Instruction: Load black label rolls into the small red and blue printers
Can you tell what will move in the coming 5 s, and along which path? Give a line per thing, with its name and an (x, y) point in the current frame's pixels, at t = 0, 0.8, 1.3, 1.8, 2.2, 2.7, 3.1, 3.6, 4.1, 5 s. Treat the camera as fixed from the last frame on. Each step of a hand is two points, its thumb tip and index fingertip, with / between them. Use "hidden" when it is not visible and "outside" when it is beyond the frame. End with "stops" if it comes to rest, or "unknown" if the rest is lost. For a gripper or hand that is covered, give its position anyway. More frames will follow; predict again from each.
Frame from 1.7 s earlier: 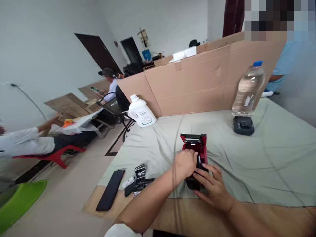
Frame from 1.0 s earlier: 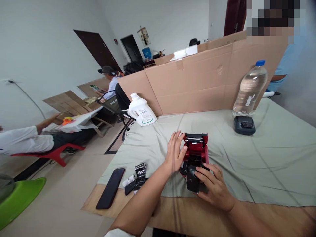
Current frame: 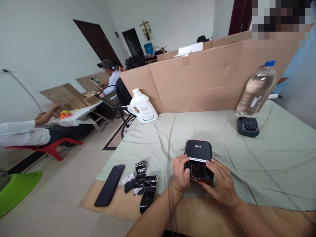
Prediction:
red and black label printer: (198, 161) (200, 161) (170, 140) (148, 126) stops
dark blue label printer: (248, 127) (248, 127) (248, 127) (248, 127) (248, 127) (244, 125) (195, 149) (194, 157) (195, 156) (199, 161)
left hand: (188, 169)/(190, 160) (190, 169)/(186, 152) unknown
right hand: (202, 178)/(205, 164) (215, 170)/(212, 157) (204, 173)/(203, 161) (203, 172)/(202, 162) (211, 156)/(210, 153) (236, 129)/(249, 123) (194, 162)/(197, 146) (195, 159)/(203, 145) (197, 158)/(203, 145) (205, 150)/(205, 150)

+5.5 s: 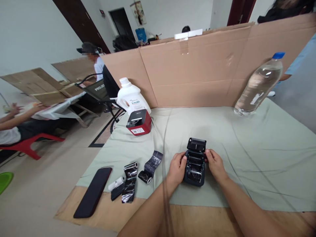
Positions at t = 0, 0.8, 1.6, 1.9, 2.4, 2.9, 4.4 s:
dark blue label printer: (196, 165) (194, 165) (194, 167) (191, 156) (192, 165) (191, 165) (195, 166)
black label roll: (145, 176) (145, 176) (145, 176) (145, 176) (145, 176) (145, 178) (196, 162)
black label roll: (196, 163) (193, 161) (193, 161) (194, 175) (146, 203) (150, 227) (150, 227)
left hand: (186, 156)/(188, 153) (193, 164)/(195, 162) (192, 165)/(195, 163) (196, 180)/(193, 177) (150, 201)/(151, 198) (139, 188)/(143, 190) (193, 166)/(196, 160)
right hand: (206, 149)/(204, 157) (204, 152)/(202, 152) (197, 162)/(196, 154) (192, 176)/(192, 165) (191, 174)/(189, 167) (191, 174)/(189, 167) (208, 156)/(205, 151)

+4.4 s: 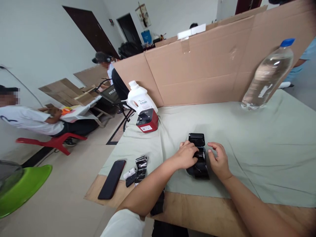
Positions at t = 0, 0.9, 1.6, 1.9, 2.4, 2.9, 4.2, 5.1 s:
red and black label printer: (148, 121) (148, 121) (148, 121) (148, 121) (148, 121) (148, 121) (147, 121) (192, 142)
dark blue label printer: (198, 159) (196, 158) (196, 161) (197, 164) (197, 164) (199, 160) hidden (257, 127)
left hand: (196, 159)/(199, 154) (187, 136)/(187, 129) (194, 153)/(193, 149) (196, 161)/(192, 147) (198, 162)/(192, 147) (176, 175)/(177, 164) (147, 122)/(133, 120) (197, 152)/(176, 131)
right hand: (211, 150)/(208, 145) (208, 150)/(206, 145) (199, 154)/(202, 147) (197, 158)/(199, 147) (197, 158)/(199, 147) (202, 154)/(202, 148) unknown

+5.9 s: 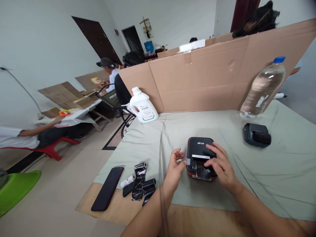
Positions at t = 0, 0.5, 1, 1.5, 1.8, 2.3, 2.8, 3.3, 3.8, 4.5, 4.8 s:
black label roll: hidden (200, 161) (200, 161) (205, 156) (205, 154) (132, 163) (126, 170) stops
black label roll: (141, 168) (141, 168) (141, 168) (141, 168) (141, 168) (141, 168) (141, 167) (197, 166) (203, 154) hidden hidden
left hand: (185, 161)/(180, 150) (188, 163)/(184, 144) (188, 163)/(187, 145) (202, 157)/(207, 155) (204, 159)/(207, 151) (134, 164)/(139, 159) (140, 171)/(147, 163) (197, 171)/(206, 161) (205, 156)/(208, 150) (197, 159)/(199, 150) (195, 168)/(195, 154)
right hand: (213, 163)/(206, 165) (205, 171)/(203, 163) (209, 172)/(205, 162) (220, 157)/(215, 151) (218, 156)/(214, 151) (217, 155)/(214, 151) (218, 155)/(214, 151) (218, 155)/(213, 151) (220, 163)/(216, 153) (200, 181)/(203, 169) (200, 176)/(204, 160)

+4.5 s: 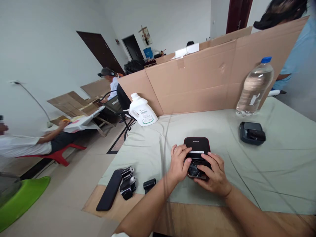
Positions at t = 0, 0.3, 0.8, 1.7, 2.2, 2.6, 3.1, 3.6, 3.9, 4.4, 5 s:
red and black label printer: (197, 157) (197, 157) (197, 157) (190, 154) (172, 145) (160, 138) (147, 131) stops
dark blue label printer: (251, 133) (251, 133) (251, 133) (251, 133) (251, 133) (251, 133) (251, 133) (247, 131) (209, 146) (193, 162) (198, 167)
left hand: (190, 158)/(192, 149) (188, 166)/(189, 154) (186, 167)/(187, 156) (175, 151)/(174, 145) unknown
right hand: (195, 179)/(197, 167) (194, 174)/(198, 159) (194, 174)/(199, 162) (205, 159)/(202, 154) (199, 164)/(197, 161) (199, 164)/(197, 163) (204, 164)/(202, 164) (236, 136)/(248, 126) (208, 153)/(214, 136) (198, 160)/(201, 148) (200, 165)/(203, 149)

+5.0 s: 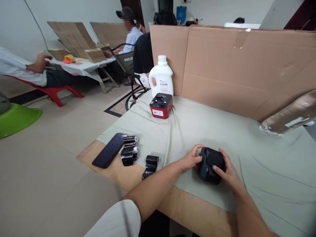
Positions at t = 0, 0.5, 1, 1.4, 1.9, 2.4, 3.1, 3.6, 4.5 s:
black label roll: hidden (216, 162) (216, 162) (216, 162) (219, 163) (221, 165) (163, 174) (132, 169) (168, 186)
black label roll: (152, 161) (152, 161) (152, 161) (152, 161) (152, 161) (152, 161) (152, 161) (152, 161) (177, 157)
left hand: (206, 160)/(205, 147) (206, 161)/(205, 148) (206, 160)/(205, 149) (198, 155)/(202, 150) (210, 162)/(210, 160) (208, 162)/(211, 157) (156, 173)/(165, 163) (125, 172)/(137, 166) (176, 164)/(182, 155)
right hand: (214, 164)/(219, 149) (225, 162)/(230, 155) (223, 159)/(224, 150) (219, 158)/(213, 151) (220, 158)/(213, 151) (221, 159)/(213, 152) (219, 158)/(212, 152) stops

